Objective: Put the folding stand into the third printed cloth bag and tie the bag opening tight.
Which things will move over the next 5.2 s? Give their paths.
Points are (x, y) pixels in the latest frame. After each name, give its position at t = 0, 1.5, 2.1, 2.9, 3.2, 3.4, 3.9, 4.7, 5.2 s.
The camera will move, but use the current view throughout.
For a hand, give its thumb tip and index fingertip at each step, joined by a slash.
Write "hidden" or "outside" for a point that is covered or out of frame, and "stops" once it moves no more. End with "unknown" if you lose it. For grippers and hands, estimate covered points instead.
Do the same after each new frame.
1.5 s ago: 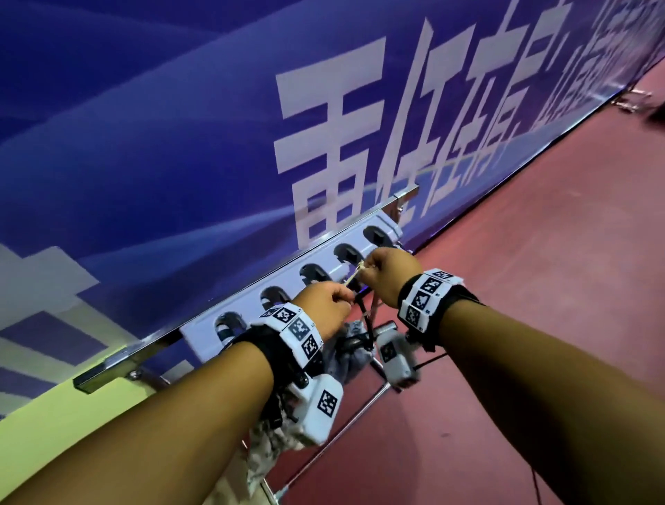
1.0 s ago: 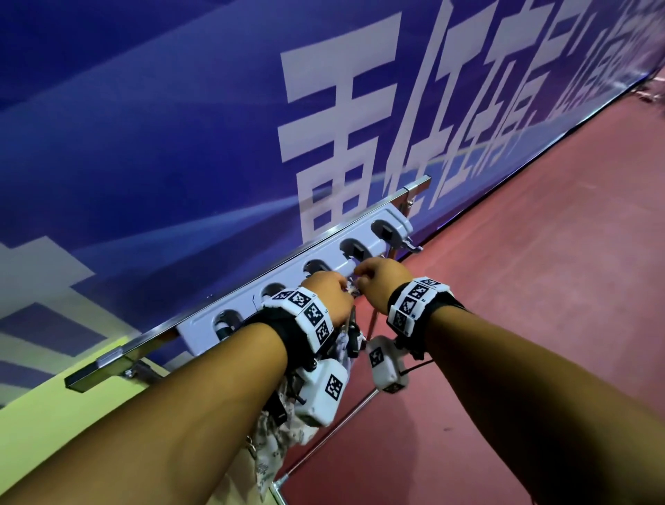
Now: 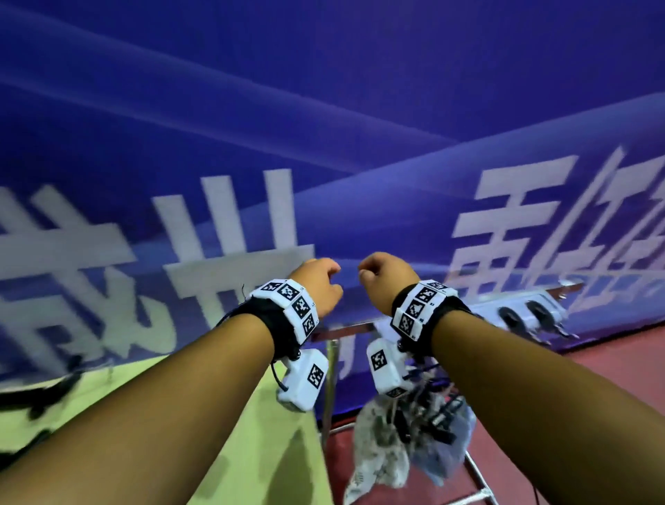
blue floral drawstring bag: hidden outside outside (93, 422) (123, 412) (131, 413) (133, 419) stops
left hand: (335, 287)/(335, 268) outside outside (98, 385)/(96, 381) (129, 381)/(129, 375) (136, 384)/(136, 378) (143, 391)/(142, 385) (141, 390)/(140, 385) (138, 392)/(136, 387)
right hand: (360, 272)/(354, 274) outside outside (182, 377)/(185, 382) (188, 355)/(192, 341) (193, 358)/(197, 343) (198, 357)/(201, 348) (199, 366)/(203, 359) (197, 381)/(202, 372)

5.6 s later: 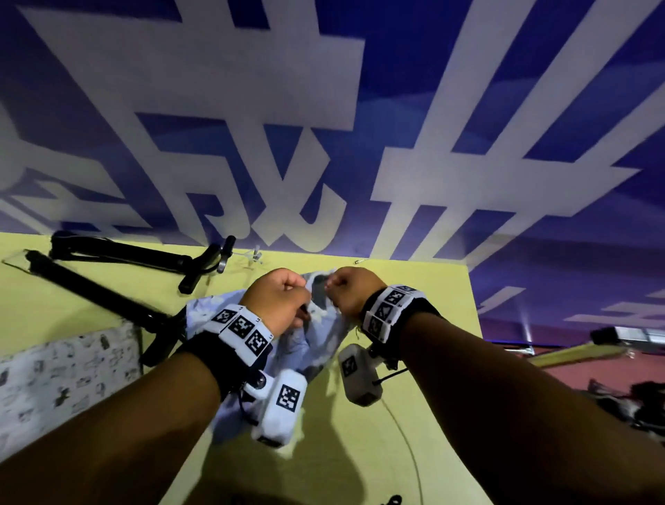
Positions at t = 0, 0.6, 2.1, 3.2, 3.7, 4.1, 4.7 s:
blue floral drawstring bag: (296, 344) (165, 378) outside outside outside (27, 372) (116, 414)
black pump-like folding stand: (96, 295) (96, 295) (100, 284) (97, 307) (132, 318) (173, 338) (324, 289)
left hand: (306, 294)/(309, 290) (71, 315)/(75, 316) outside outside outside outside/(18, 300) (77, 281)/(131, 288)
right hand: (329, 288)/(331, 298) (210, 356)/(210, 293) (123, 304)/(134, 294) (121, 347)/(131, 322) (172, 348)/(162, 324) (203, 361)/(198, 345) (241, 381)/(233, 345)

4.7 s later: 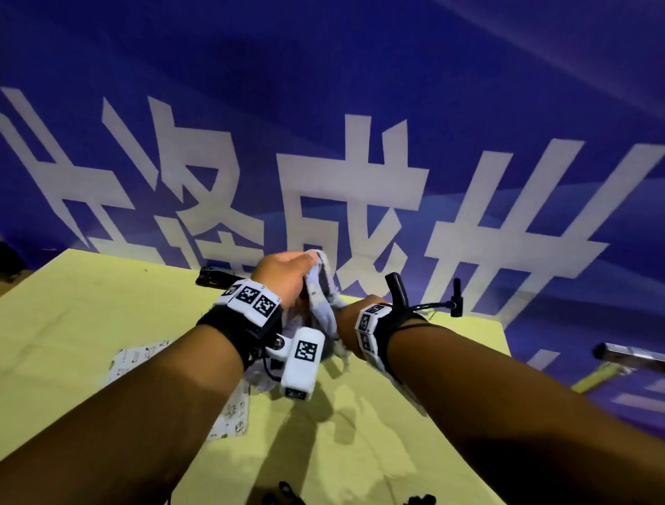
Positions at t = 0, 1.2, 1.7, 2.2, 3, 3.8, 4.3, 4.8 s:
blue floral drawstring bag: (312, 318) (347, 341) (361, 339) (408, 335) (491, 369) outside outside outside
black pump-like folding stand: (398, 297) (315, 216) (312, 224) (358, 204) (456, 160) (647, 290) outside outside
left hand: (318, 250)/(326, 262) (290, 238)/(301, 230) (321, 226)/(332, 228) (366, 180)/(365, 199) (474, 219)/(463, 226) (610, 253)/(606, 263) outside outside
right hand: (350, 339)/(343, 322) (353, 203)/(346, 207) (347, 164)/(341, 178) (370, 153)/(363, 165) (511, 83)/(504, 102) outside outside outside

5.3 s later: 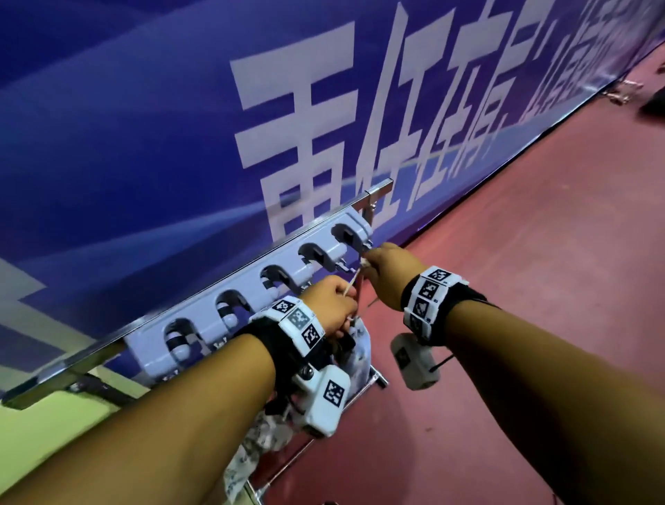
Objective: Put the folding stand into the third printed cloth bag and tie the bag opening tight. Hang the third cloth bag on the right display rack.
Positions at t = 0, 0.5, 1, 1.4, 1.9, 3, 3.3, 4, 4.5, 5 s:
blue floral drawstring bag: (353, 359) (352, 320) (354, 329) (335, 387) hidden hidden hidden hidden hidden hidden
black pump-like folding stand: (304, 387) (324, 344) (338, 313) hidden hidden hidden hidden hidden hidden hidden
left hand: (349, 305)/(356, 301) (341, 279)/(347, 270) (328, 260)/(330, 249) (224, 265)/(227, 248) outside outside outside outside outside outside
right hand: (363, 264)/(369, 272) (354, 259)/(351, 264) (351, 253)/(345, 241) (248, 247)/(251, 228) outside outside outside outside outside outside

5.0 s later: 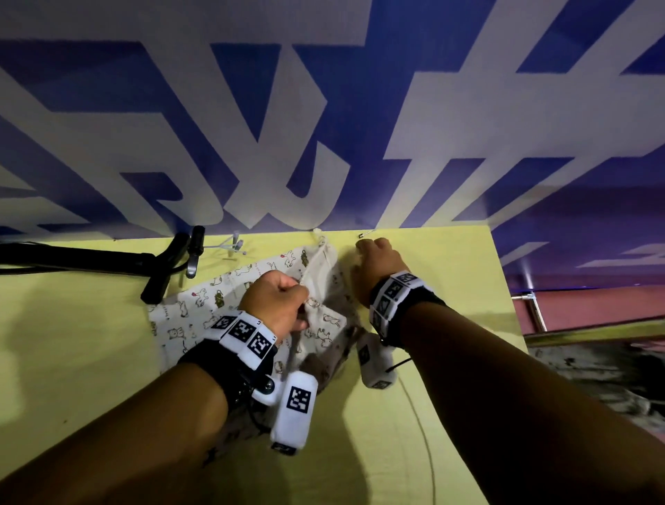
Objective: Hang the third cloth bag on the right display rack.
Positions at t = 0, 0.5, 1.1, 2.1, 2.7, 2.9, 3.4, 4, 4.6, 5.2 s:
white printed drawstring bag: (249, 312) (261, 300) (256, 340) hidden hidden hidden outside hidden hidden hidden
black pump-like folding stand: (83, 260) (83, 260) (83, 260) (83, 260) (83, 260) (79, 251) (124, 247) (142, 255) (137, 283) (156, 207)
left hand: (306, 288)/(303, 291) (308, 274)/(304, 280) (307, 304)/(302, 310) outside outside outside outside outside outside outside
right hand: (361, 264)/(358, 246) (364, 256)/(362, 244) (376, 288)/(376, 278) outside/(49, 367) outside outside (44, 275)/(20, 225) (74, 288)/(39, 244) (52, 319)/outside outside

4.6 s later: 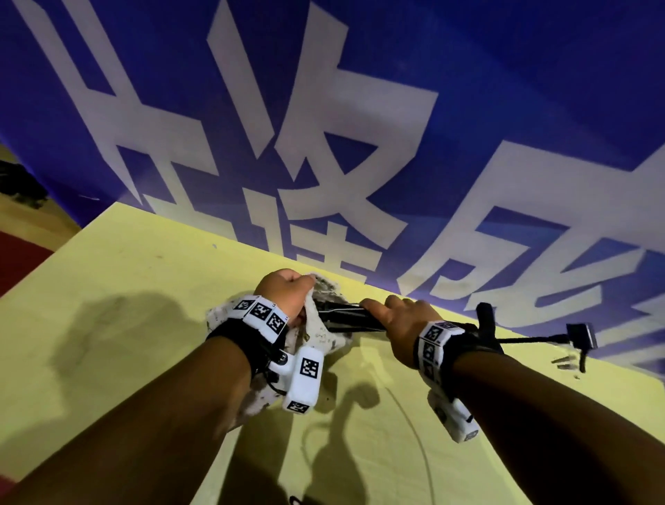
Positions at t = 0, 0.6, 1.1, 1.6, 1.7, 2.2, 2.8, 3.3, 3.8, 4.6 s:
white printed drawstring bag: (291, 344) (314, 327) (379, 314) (430, 319) (432, 320) (444, 353) (497, 317) (578, 333) (562, 349) (583, 403)
black pump-like folding stand: (364, 318) (417, 276) (449, 286) (513, 297) (421, 306) (446, 306) (439, 364) (425, 353) hidden hidden
left hand: (315, 273)/(306, 293) (337, 245)/(328, 267) (389, 242)/(387, 264) (456, 248)/(451, 267) (469, 253)/(464, 273) (443, 297)/(437, 319) (480, 340)/(482, 340) (564, 283)/(552, 255) (568, 265)/(555, 281) (504, 328)/(507, 301)
right hand: (399, 330)/(362, 295) (366, 318)/(362, 306) (394, 326)/(389, 313) (450, 299)/(456, 276) (445, 296)/(448, 260) (482, 265)/(475, 278) (582, 212)/(553, 230) (630, 180)/(608, 213) (608, 199)/(587, 235) outside

